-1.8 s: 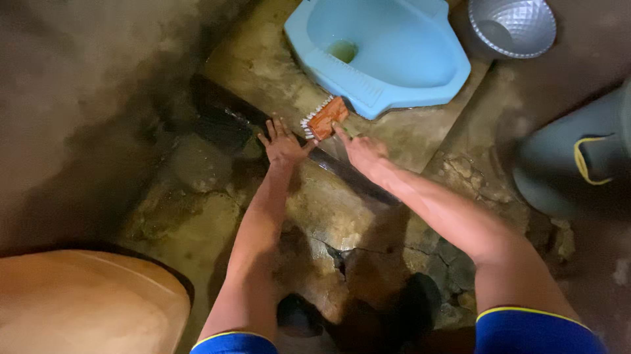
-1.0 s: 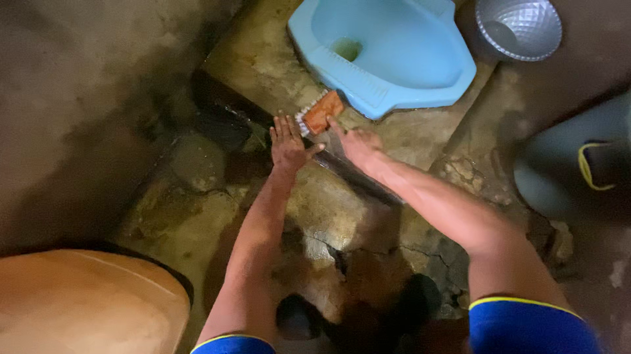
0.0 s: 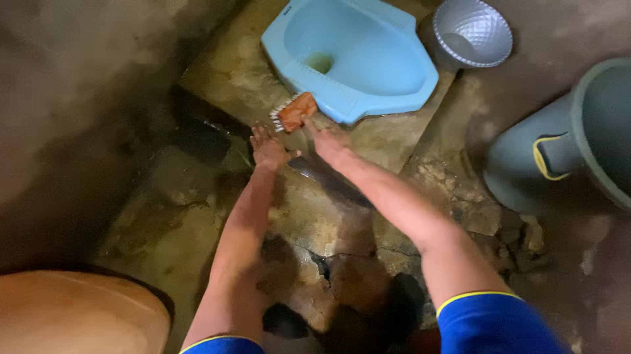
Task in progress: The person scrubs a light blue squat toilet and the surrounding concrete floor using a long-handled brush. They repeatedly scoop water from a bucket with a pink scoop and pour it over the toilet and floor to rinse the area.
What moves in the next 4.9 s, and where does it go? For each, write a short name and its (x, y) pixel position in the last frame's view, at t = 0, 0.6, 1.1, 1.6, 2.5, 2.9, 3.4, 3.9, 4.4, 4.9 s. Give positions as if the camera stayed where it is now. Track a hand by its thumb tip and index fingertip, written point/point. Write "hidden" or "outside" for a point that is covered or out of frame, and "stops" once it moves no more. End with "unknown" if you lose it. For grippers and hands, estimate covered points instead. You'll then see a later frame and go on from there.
orange scrub brush with long green handle: (298, 112) (363, 137) (415, 120) (414, 117) (378, 120) (395, 119) (408, 114) (402, 111) (392, 108) (398, 108)
left hand: (300, 155)/(265, 124) (332, 162)/(329, 130) (345, 164)/(342, 128) (346, 163)/(342, 126) (346, 161)/(341, 127) (346, 162)/(345, 127) (349, 151)/(350, 115) (355, 155)/(350, 115) stops
right hand: (326, 138)/(307, 113) (397, 167)/(377, 139) (430, 154)/(425, 126) (417, 151)/(416, 122) (396, 152)/(389, 129) (400, 152)/(401, 127) (415, 148)/(417, 118) (413, 147)/(411, 116) (399, 145)/(399, 119) (410, 145)/(406, 115)

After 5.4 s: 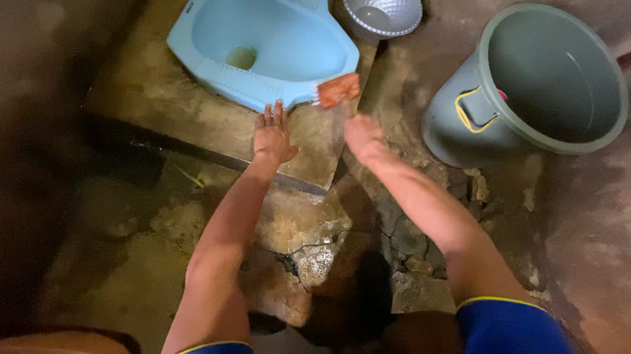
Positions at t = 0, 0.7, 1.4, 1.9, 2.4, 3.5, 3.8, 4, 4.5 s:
orange scrub brush with long green handle: (338, 91) (337, 92) (338, 100) (319, 108) (322, 112) (372, 88) (371, 95) (375, 76) (364, 116)
left hand: (297, 150)/(282, 108) (296, 151)/(282, 107) (299, 149)/(285, 105) (297, 149)/(284, 105) (300, 147)/(286, 113) (337, 149)/(327, 113) stops
right hand: (356, 122)/(347, 93) (343, 125)/(344, 99) (351, 132)/(348, 106) (343, 143)/(331, 115) (348, 146)/(335, 119) (380, 119)/(377, 91) (378, 129)/(376, 104) (376, 104)/(377, 79) (378, 147)/(373, 121)

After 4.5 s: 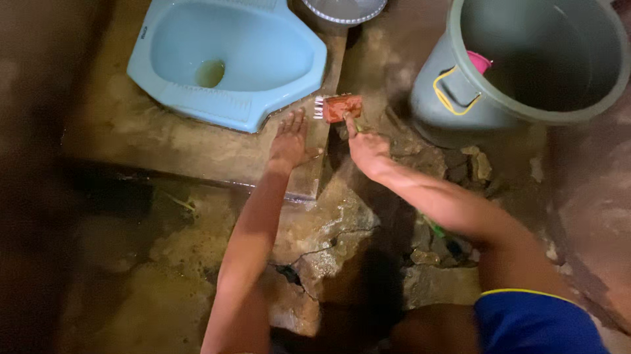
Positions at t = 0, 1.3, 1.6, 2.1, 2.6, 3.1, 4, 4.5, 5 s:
orange scrub brush with long green handle: (342, 109) (335, 98) (327, 126) (326, 141) (324, 142) (325, 137) (334, 152) (348, 138) (339, 109)
left hand: (322, 152)/(304, 114) (318, 158)/(282, 118) (314, 153)/(282, 116) (298, 174)/(286, 122) (298, 175)/(285, 127) (296, 175)/(283, 129) (295, 175)/(281, 129) (299, 173)/(284, 125) (303, 163)/(283, 126)
right hand: (362, 140)/(352, 112) (369, 122)/(352, 98) (366, 151)/(346, 123) (365, 167)/(345, 138) (363, 172)/(340, 142) (364, 167)/(346, 136) (369, 177)/(351, 150) (379, 167)/(361, 141) (366, 137)/(355, 113)

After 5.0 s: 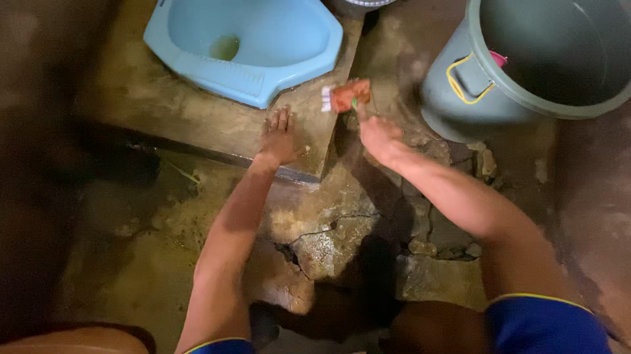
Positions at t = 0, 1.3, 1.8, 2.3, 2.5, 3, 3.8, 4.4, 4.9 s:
orange scrub brush with long green handle: (349, 96) (298, 101) (303, 93) (323, 84) (285, 105) (302, 87) (277, 86) (291, 101) (268, 106)
left hand: (308, 148)/(292, 110) (295, 155)/(273, 119) (279, 158)/(261, 121) (281, 158)/(260, 119) (278, 158)/(259, 121) (282, 161)/(261, 121) (283, 161)/(260, 121) (282, 163)/(258, 121) (265, 146)/(251, 120)
right hand: (373, 126)/(364, 102) (325, 135)/(312, 107) (310, 123)/(309, 104) (329, 119)/(325, 95) (308, 137)/(299, 110) (330, 121)/(319, 93) (303, 123)/(291, 91) (320, 130)/(304, 103) (311, 132)/(281, 110)

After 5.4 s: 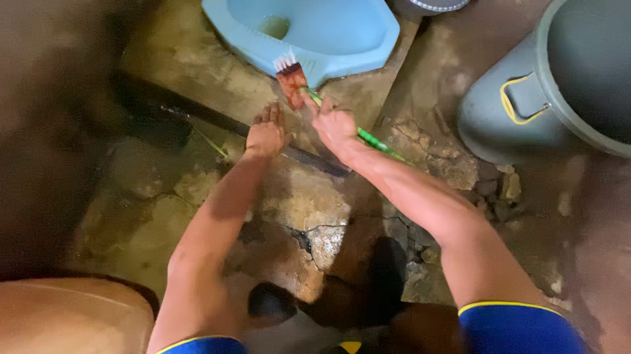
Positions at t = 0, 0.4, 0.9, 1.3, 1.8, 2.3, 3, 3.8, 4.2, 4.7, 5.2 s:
orange scrub brush with long green handle: (293, 85) (318, 87) (349, 81) (344, 84) (374, 93) (373, 92) (393, 78) stops
pink plastic water scoop: (565, 89) (565, 89) (565, 89) (565, 89) (565, 89) (565, 89) (565, 89) (565, 89) (519, 106) (525, 103) (537, 115)
left hand: (291, 135)/(278, 105) (294, 134)/(280, 104) (293, 135)/(280, 107) (295, 137)/(282, 107) (322, 128)/(326, 109) (341, 113)/(347, 84) (428, 107)/(439, 78) (487, 42)/(502, 2) (519, 48)/(548, 12) (520, 54)/(535, 24) (518, 56)/(530, 28)
right hand: (329, 114)/(307, 88) (353, 119)/(331, 92) (374, 122)/(363, 88) (375, 117)/(354, 85) (362, 143)/(381, 103) (360, 147)/(372, 108) (560, 63)/(560, 49) (504, 116)/(506, 107) (482, 121)/(479, 121) (488, 105)/(477, 120) (481, 124)/(482, 123)

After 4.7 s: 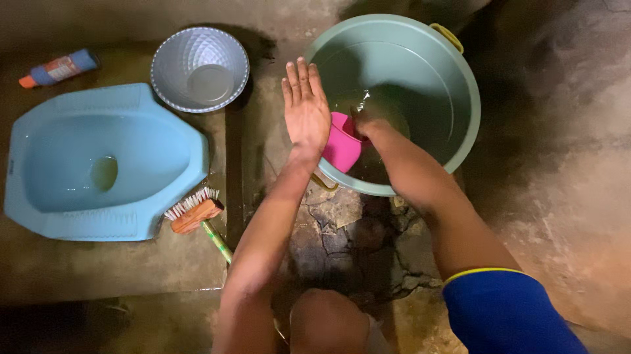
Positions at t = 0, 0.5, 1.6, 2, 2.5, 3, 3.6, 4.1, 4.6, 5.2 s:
pink plastic water scoop: (341, 143) (357, 146) (362, 113) (356, 122) (340, 131) (336, 142) outside outside outside (15, 349)
left hand: (314, 94)/(307, 64) (315, 95)/(307, 67) (312, 93)/(303, 68) (313, 95)/(305, 70) (293, 104)/(276, 70) (184, 155)/(175, 135) (206, 205)/(172, 181) (208, 205)/(177, 183) (201, 212)/(156, 192) (217, 205)/(185, 174)
right hand: (351, 107)/(354, 118) (356, 125)/(360, 119) (365, 127)/(367, 124) (357, 136)/(358, 134) (352, 121)/(354, 126) (380, 63)/(380, 67) (268, 115)/(274, 111) (194, 171)/(211, 167) (175, 175)/(186, 154) (222, 161)/(231, 146)

